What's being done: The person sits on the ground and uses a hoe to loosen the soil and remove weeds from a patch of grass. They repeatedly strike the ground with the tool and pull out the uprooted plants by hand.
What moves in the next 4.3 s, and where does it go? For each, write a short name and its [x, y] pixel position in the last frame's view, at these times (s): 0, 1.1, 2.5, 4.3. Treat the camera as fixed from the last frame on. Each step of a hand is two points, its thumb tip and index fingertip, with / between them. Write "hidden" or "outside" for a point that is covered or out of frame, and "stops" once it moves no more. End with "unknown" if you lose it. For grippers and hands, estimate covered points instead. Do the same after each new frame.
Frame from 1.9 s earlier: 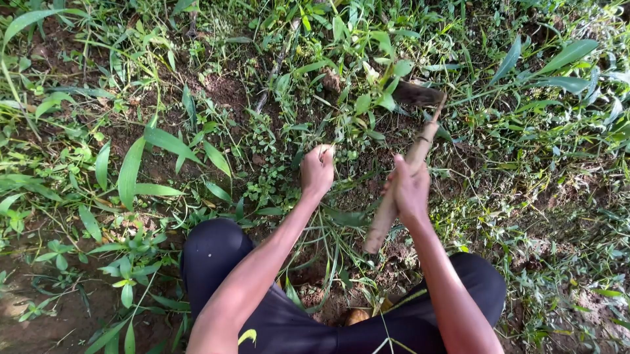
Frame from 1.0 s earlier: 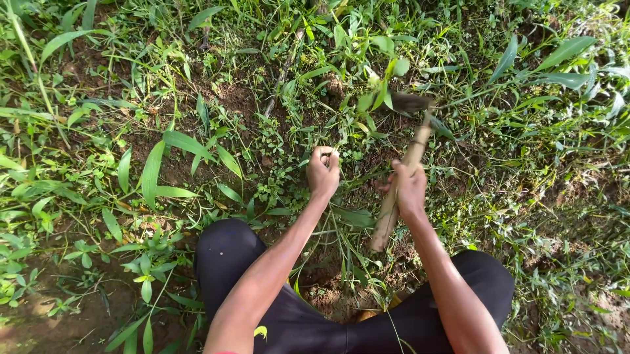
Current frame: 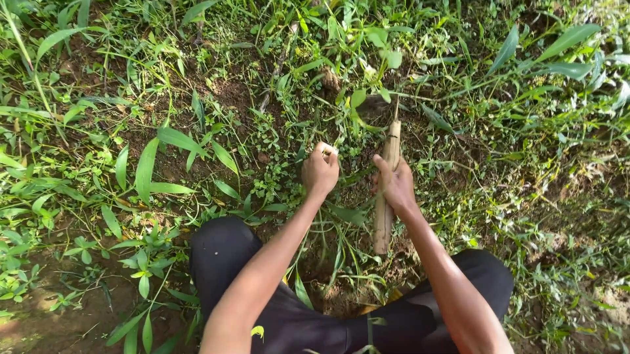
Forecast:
small hoe with wooden handle: [392, 152] [401, 152] [398, 157] [354, 162]
left hand: [332, 158]/[332, 154] [336, 155]/[337, 156] [334, 156]/[336, 158] [330, 172]/[334, 170]
right hand: [374, 157]/[379, 165] [389, 156]/[388, 165] [388, 160]/[386, 169] [517, 145]/[536, 131]

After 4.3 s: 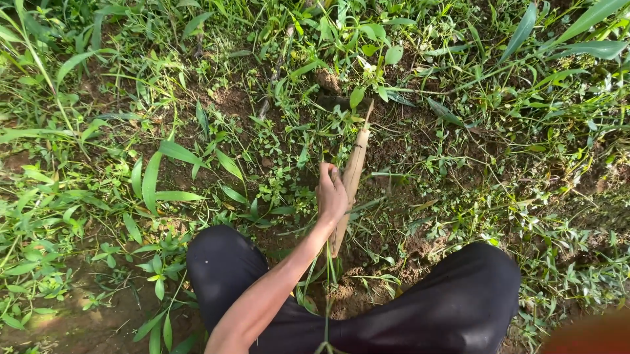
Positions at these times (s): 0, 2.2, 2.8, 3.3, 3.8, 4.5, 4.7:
small hoe with wooden handle: [356, 162] [356, 162] [356, 162] [356, 162] [356, 162] [399, 158] [421, 153]

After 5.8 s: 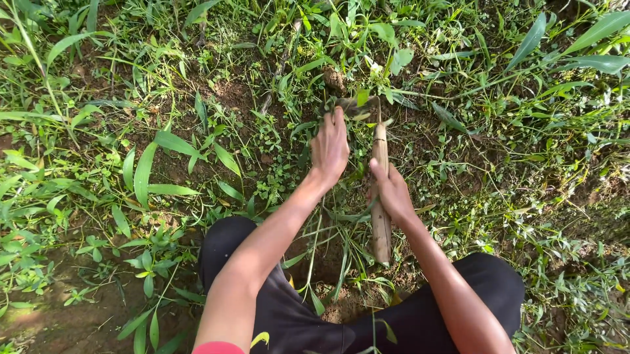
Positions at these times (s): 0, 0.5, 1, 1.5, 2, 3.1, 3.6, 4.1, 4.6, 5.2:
small hoe with wooden handle: [380, 155] [402, 142] [406, 143] [414, 146] [401, 149] [404, 151] [410, 153] [399, 155] [411, 153] [413, 160]
left hand: [336, 131]/[337, 112] [329, 131]/[334, 124] [337, 138]/[338, 131] [339, 138]/[339, 133] [339, 139]/[340, 133] [338, 142]/[340, 137] [337, 145]/[340, 140] [336, 145]/[339, 142] [336, 153]/[338, 148] [340, 184]/[343, 182]
right hand: [371, 161]/[371, 175] [388, 141]/[393, 142] [388, 148]/[391, 148] [404, 142]/[400, 148] [387, 155]/[382, 158] [391, 152]/[390, 155] [394, 156]/[391, 157] [387, 157]/[386, 159] [399, 154]/[398, 154] [401, 164]/[399, 161]

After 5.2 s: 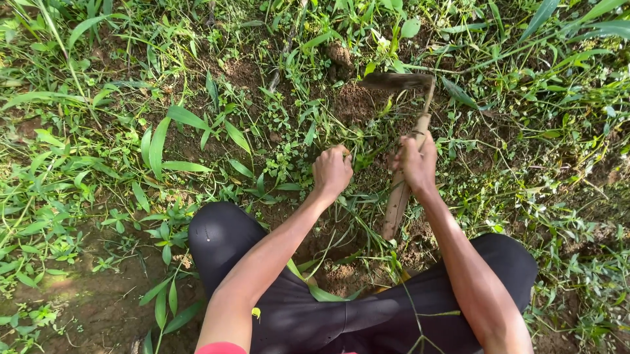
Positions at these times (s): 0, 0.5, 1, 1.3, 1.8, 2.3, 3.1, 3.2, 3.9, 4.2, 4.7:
small hoe with wooden handle: [418, 136] [416, 139] [419, 153] [459, 137] [438, 149] [436, 147] [429, 150] [447, 138] [447, 133] [438, 143] [427, 140]
left hand: [346, 161]/[349, 159] [344, 168]/[345, 166] [361, 137]/[358, 123] [359, 136]/[361, 123] [369, 129]/[370, 123] [360, 130]/[365, 129] [357, 128]/[364, 118] [357, 130]/[365, 119] [357, 124]/[365, 113] [352, 130]/[361, 121] [345, 150]/[353, 145]
right hand: [406, 139]/[404, 137] [401, 147]/[397, 147] [409, 158]/[406, 161] [445, 140]/[443, 136] [428, 152]/[428, 152] [427, 150]/[426, 150] [420, 154]/[415, 155] [433, 141]/[431, 140] [430, 138]/[427, 143] [424, 145]/[422, 147] [414, 142]/[408, 144]

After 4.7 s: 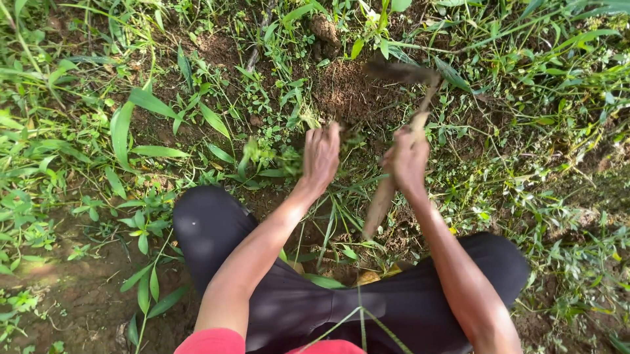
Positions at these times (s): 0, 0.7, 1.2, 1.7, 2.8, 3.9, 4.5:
small hoe with wooden handle: [414, 128] [372, 130] [366, 126] [363, 136] [354, 155] [380, 145] [369, 177]
left hand: [329, 136]/[338, 131] [316, 133]/[298, 125] [310, 145]/[301, 132] [299, 143]/[290, 132] [289, 156]/[285, 150] [286, 167]/[279, 159] [293, 161]/[284, 151]
right hand: [400, 130]/[394, 132] [363, 135]/[363, 139] [354, 139]/[361, 135] [349, 140]/[355, 147] [342, 160]/[344, 162] [368, 142]/[363, 146] [359, 174]/[357, 178]

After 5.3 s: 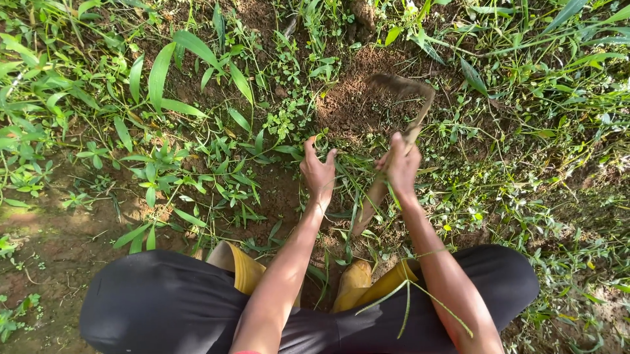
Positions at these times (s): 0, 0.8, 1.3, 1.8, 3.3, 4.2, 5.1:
small hoe with wooden handle: [408, 141] [385, 155] [374, 143] [359, 158] [349, 178] [376, 185] [361, 182]
left hand: [333, 153]/[316, 139] [310, 158]/[294, 141] [313, 159]/[291, 145] [307, 161]/[282, 145] [295, 166]/[278, 155] [340, 166]/[325, 157] [297, 157]/[293, 160]
right hand: [395, 135]/[389, 142] [370, 151]/[371, 161] [362, 141]/[362, 145] [349, 153]/[356, 160] [339, 177]/[349, 183] [369, 183]/[371, 188] [351, 183]/[358, 188]

